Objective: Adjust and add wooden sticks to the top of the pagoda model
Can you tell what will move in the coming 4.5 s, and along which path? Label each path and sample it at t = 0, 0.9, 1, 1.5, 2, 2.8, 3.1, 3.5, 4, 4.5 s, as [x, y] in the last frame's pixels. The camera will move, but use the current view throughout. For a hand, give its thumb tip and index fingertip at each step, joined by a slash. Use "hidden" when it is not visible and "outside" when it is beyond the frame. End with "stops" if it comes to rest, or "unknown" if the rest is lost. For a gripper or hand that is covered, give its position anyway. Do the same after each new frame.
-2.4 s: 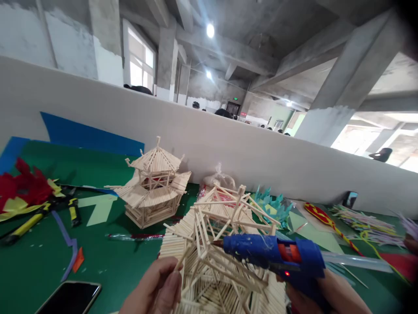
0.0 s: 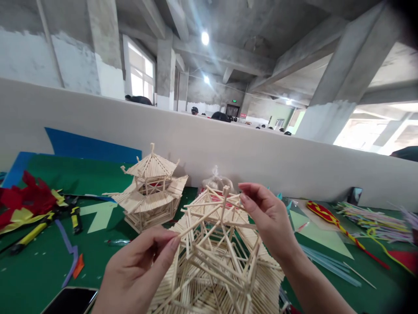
thin wooden stick: [201, 220] [206, 216] [206, 216] [205, 218] [205, 220] [206, 226] [206, 227] [206, 227] [207, 226] [208, 223]
left hand: [179, 244]/[179, 243] [188, 238]/[185, 241] [188, 238]/[186, 241] [189, 240]/[186, 242] [189, 241]/[188, 240] [190, 257]/[193, 244] [189, 259]/[192, 248] [187, 261]/[191, 249] [190, 265]/[191, 246] [194, 245]/[197, 231]
right hand: [242, 196]/[239, 189] [235, 201]/[225, 195] [233, 204]/[225, 196] [224, 209]/[220, 200] [223, 208]/[220, 203] [224, 209]/[221, 202] stops

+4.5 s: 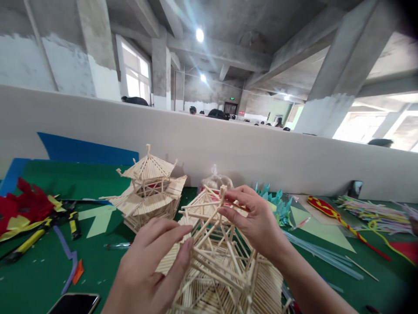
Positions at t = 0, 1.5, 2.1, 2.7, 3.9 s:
left hand: [191, 248]/[194, 234] [211, 218]/[201, 234] stops

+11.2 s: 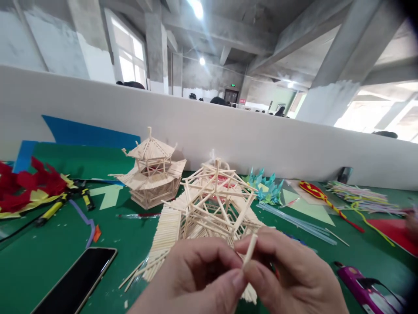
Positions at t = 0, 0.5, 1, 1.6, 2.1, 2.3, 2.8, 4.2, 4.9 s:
thin wooden stick: [250, 251] [225, 200] [230, 197] [227, 197] [226, 202] [226, 201] [225, 202] [228, 200] [228, 199]
left hand: [242, 271]/[242, 278] [206, 230]/[215, 219] [228, 227]/[239, 218] [231, 225]/[242, 218] [230, 226]/[241, 217] [230, 228]/[241, 217] [229, 226]/[240, 218] [230, 225]/[239, 216] [228, 223]/[240, 216]

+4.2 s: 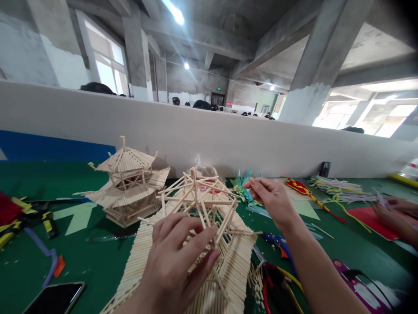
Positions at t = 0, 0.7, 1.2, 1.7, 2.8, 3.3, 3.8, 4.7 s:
unfinished wooden stick pagoda model: [193, 244] [193, 244] [193, 244] [193, 247] [193, 258] [190, 256] [179, 253] [179, 253]
left hand: [208, 244]/[217, 233] [205, 242]/[217, 233] [142, 267]/[144, 238] unknown
right hand: [250, 180]/[244, 190] [247, 184]/[240, 192] [257, 206]/[254, 201] [256, 226]/[244, 219] unknown

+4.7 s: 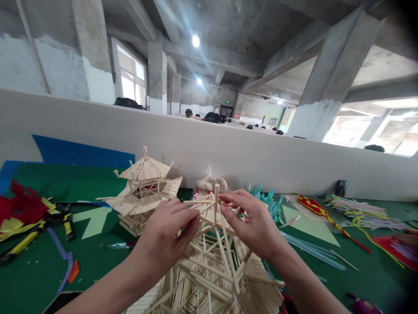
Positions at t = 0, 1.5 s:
left hand: [198, 218]/[202, 222] [201, 214]/[187, 234]

